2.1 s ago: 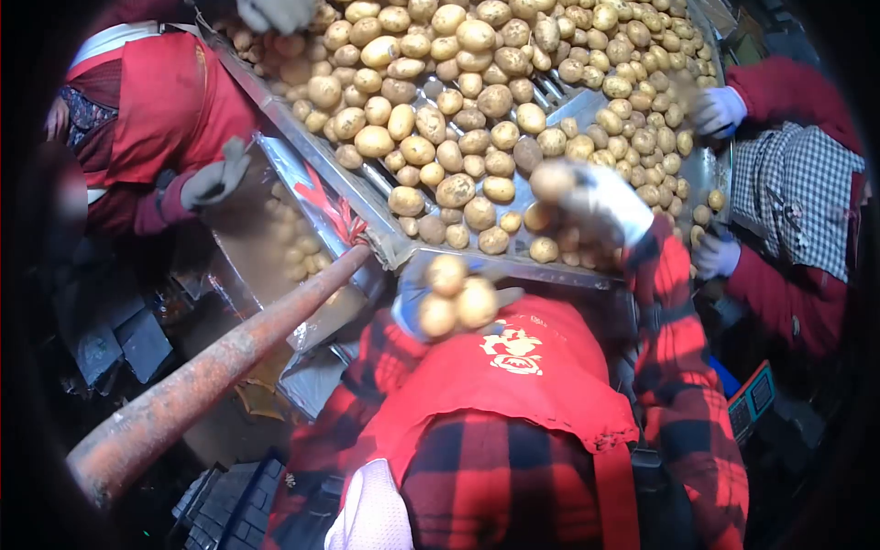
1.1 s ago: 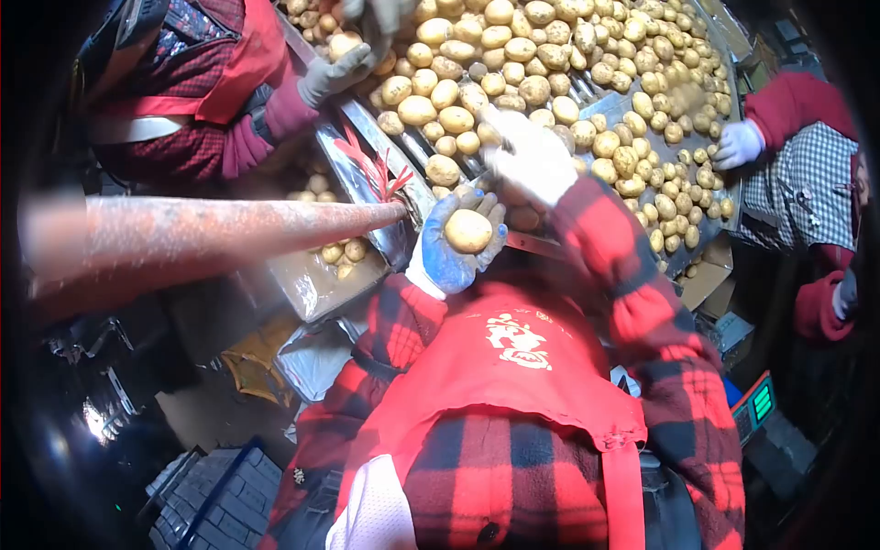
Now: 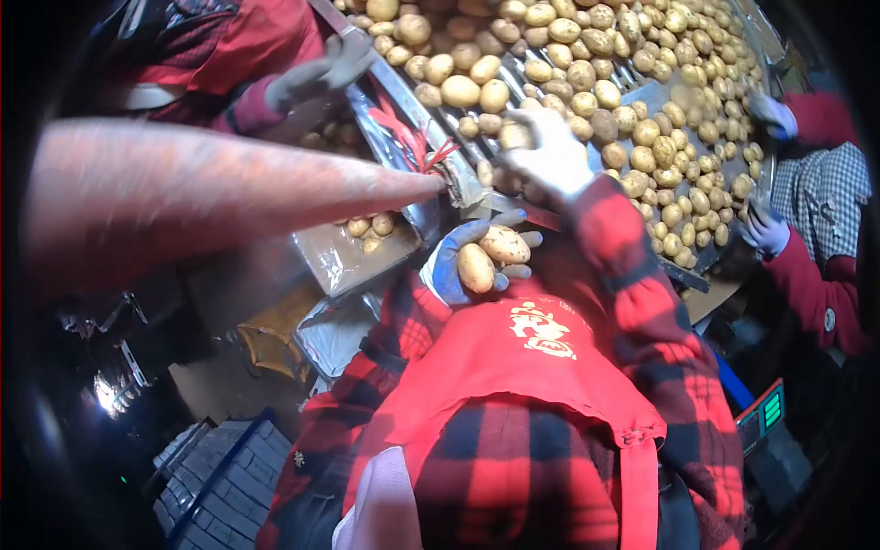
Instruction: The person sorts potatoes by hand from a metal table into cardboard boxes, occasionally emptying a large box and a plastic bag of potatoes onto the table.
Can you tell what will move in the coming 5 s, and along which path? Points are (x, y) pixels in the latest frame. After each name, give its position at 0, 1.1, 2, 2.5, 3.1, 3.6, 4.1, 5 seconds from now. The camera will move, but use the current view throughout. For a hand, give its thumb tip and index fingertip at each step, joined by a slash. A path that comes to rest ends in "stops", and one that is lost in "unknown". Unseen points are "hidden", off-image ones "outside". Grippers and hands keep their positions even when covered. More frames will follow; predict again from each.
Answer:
brownish potato: hidden hidden (576, 226) (538, 238) (556, 211) (550, 221) (537, 214) hidden
round yellow potato: hidden hidden hidden (563, 214) (568, 176) (562, 187) (540, 175) hidden
left hand: (472, 221)/(511, 219) (446, 227)/(471, 225) (588, 198)/(597, 182) (548, 193)/(573, 195) (546, 152)/(589, 158) (538, 158)/(586, 170) (521, 158)/(566, 161) (353, 249)/(375, 228)
right hand: (510, 154)/(501, 136) (539, 159)/(554, 131) (643, 114)/(647, 100) (599, 161)/(615, 126) (643, 130)/(632, 112) (649, 161)/(656, 137) (617, 181)/(625, 155) (415, 305)/(409, 289)

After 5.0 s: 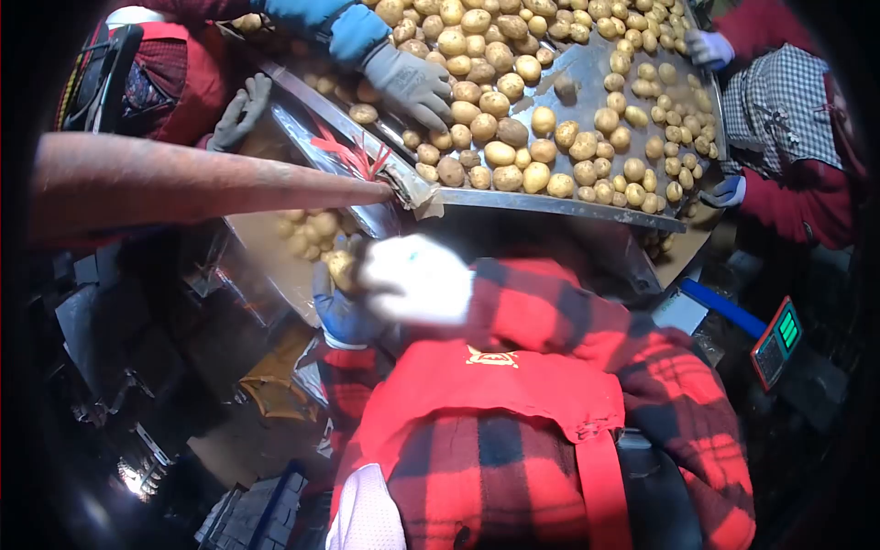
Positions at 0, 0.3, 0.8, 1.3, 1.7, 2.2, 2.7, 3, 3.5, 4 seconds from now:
oblong tan potato: (344, 269) (373, 278) (321, 313) hidden hidden hidden hidden hidden hidden hidden
long speckled potato: hidden hidden hidden hidden (540, 167) (487, 243) (454, 234) (460, 221) (491, 180) (555, 107)
round yellow potato: hidden hidden hidden hidden hidden hidden (466, 199) (472, 187) (500, 146) (547, 77)
left hand: (321, 268)/(337, 244) (351, 250)/(381, 245) (302, 305)/(314, 292) (261, 288)/(272, 269) (476, 197)/(513, 204) (481, 199)/(501, 206) (441, 185)/(474, 168) (449, 171)/(482, 158) (475, 129)/(512, 128) (550, 66)/(575, 71)
right hand: (381, 301)/(374, 287) (492, 124)/(503, 117) (324, 305)/(307, 290) (574, 189)/(587, 159) (542, 166)/(535, 143) (519, 157)/(523, 137) (490, 170)/(478, 133) (544, 42)/(544, 22) (619, 76)/(625, 61) (618, 54)/(618, 33)

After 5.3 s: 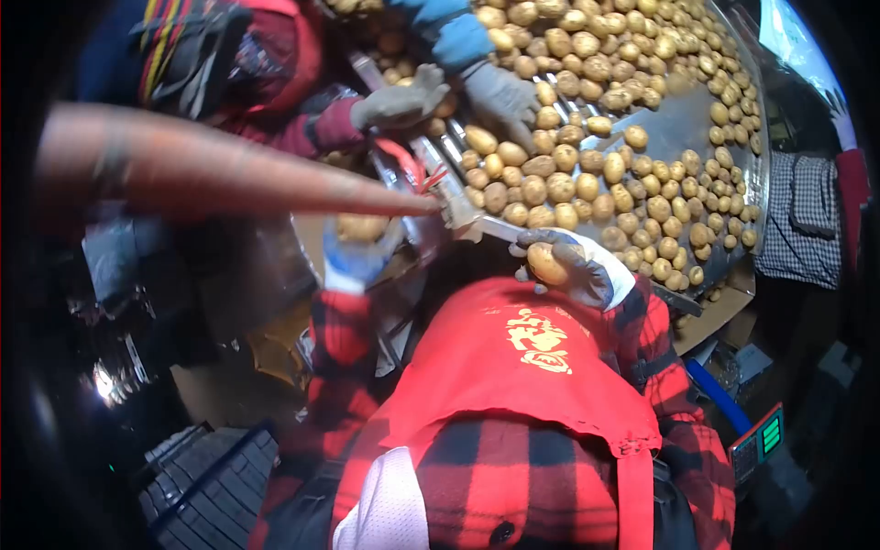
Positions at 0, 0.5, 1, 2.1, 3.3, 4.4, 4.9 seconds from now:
oval tan potato: (547, 263) (331, 285) hidden hidden hidden hidden hidden
smooth yellow potato: hidden hidden hidden hidden hidden (625, 139) (521, 280)
left hand: (347, 213)/(367, 203) (324, 281)/(327, 264) (374, 271)/(393, 264) (374, 235)/(367, 214) (266, 250)/(279, 233) (545, 217)/(566, 225) (532, 254)/(542, 249)
right hand: (567, 242)/(528, 238) (446, 324)/(442, 293) (531, 245)/(549, 205) (538, 245)/(550, 209) (537, 239)/(551, 204) (617, 153)/(619, 137) (553, 203)/(552, 170)

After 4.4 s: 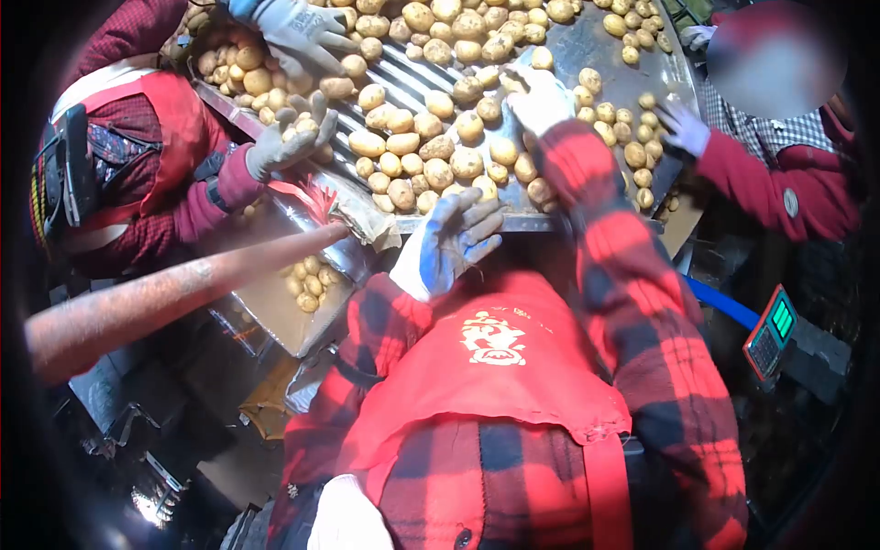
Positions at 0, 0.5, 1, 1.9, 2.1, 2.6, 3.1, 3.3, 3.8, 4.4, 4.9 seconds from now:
smooth yellow potato: (513, 82) (453, 269) (435, 258) (281, 306) hidden hidden hidden hidden hidden hidden hidden
small round potato: hidden hidden hidden hidden hidden (440, 249) (399, 291) (329, 320) (176, 324) hidden hidden
left hand: (449, 196)/(479, 195) (453, 238)/(465, 228) (428, 200)/(462, 188) (270, 296)/(292, 276) (345, 272)/(387, 262) (439, 218)/(456, 212) (395, 256)/(418, 253) (311, 306)/(324, 295) (187, 314)/(187, 309) (378, 275)/(401, 267) (426, 239)/(440, 221)
right hand: (510, 100)/(506, 83) (461, 176)/(447, 144) (574, 90)/(574, 64) (528, 196)/(549, 167) (537, 170)/(548, 151) (532, 72)/(530, 55) (511, 203)/(508, 167) (500, 237)/(497, 200) (502, 239)/(505, 193) (344, 144)/(344, 135) (447, 247)/(440, 222)

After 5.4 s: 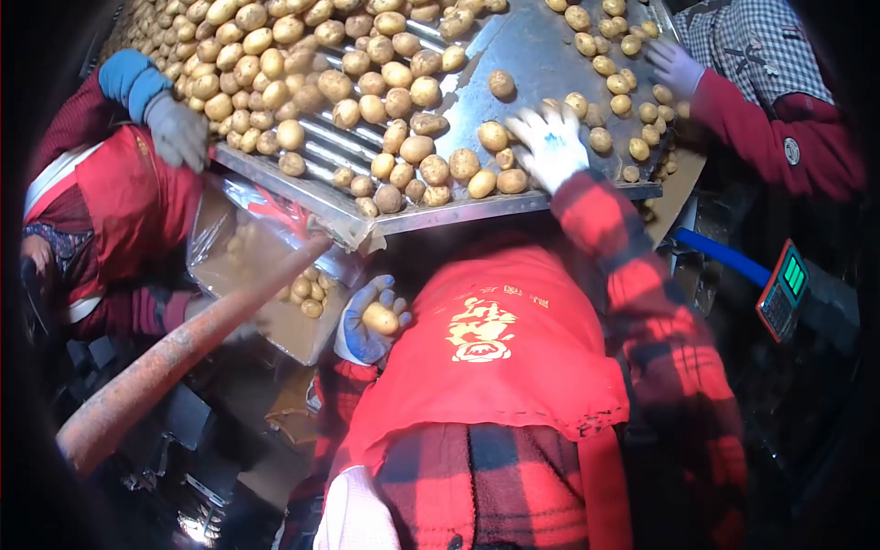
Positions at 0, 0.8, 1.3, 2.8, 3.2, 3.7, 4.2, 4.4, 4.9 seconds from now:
smooth oval potato: (380, 319) (419, 292) (364, 322) hidden hidden hidden hidden hidden hidden
small yellow potato: hidden (496, 115) (392, 153) hidden hidden hidden hidden hidden hidden
large pale potato: hidden hidden hidden hidden hidden hidden (491, 177) (482, 175) (427, 162)
left hand: (369, 286)/(386, 279) (399, 265)/(427, 247) (337, 304)/(357, 282) (321, 307)/(306, 287) (389, 303)/(388, 276) (445, 214)/(448, 190) (482, 128)/(505, 137) (484, 124)/(505, 118) (398, 103)/(436, 88)
right hand: (520, 148)/(509, 126) (495, 131)/(498, 108) (397, 163)/(384, 141) (368, 222)/(358, 200) (470, 168)/(463, 135) (596, 86)/(610, 72) (566, 85)/(553, 54) (542, 74)/(535, 42) (480, 72)/(476, 33)

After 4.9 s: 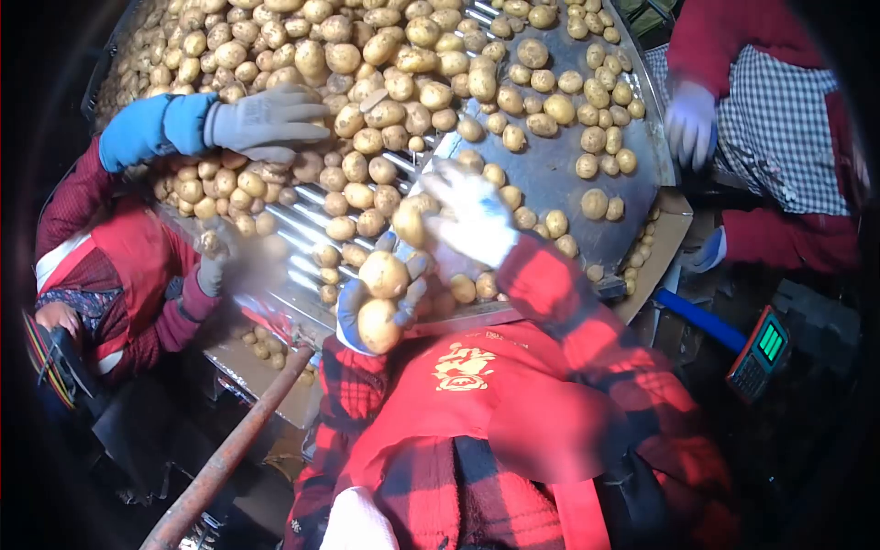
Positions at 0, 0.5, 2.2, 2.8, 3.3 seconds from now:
large pale potato: (378, 324) (427, 229) (272, 441) hidden hidden
large round potato: (384, 274) (423, 179) hidden hidden hidden
large yellow potato: (411, 220) (487, 158) hidden hidden hidden
left hand: (348, 277)/(389, 236) (378, 174)/(444, 145) (274, 423)/(263, 415) (316, 385)/(339, 362) (352, 350)/(372, 324)
right hand: (436, 203)/(432, 158) (515, 130)/(502, 84) (261, 437)/(249, 423) (374, 322)/(379, 288) (459, 252)/(476, 212)

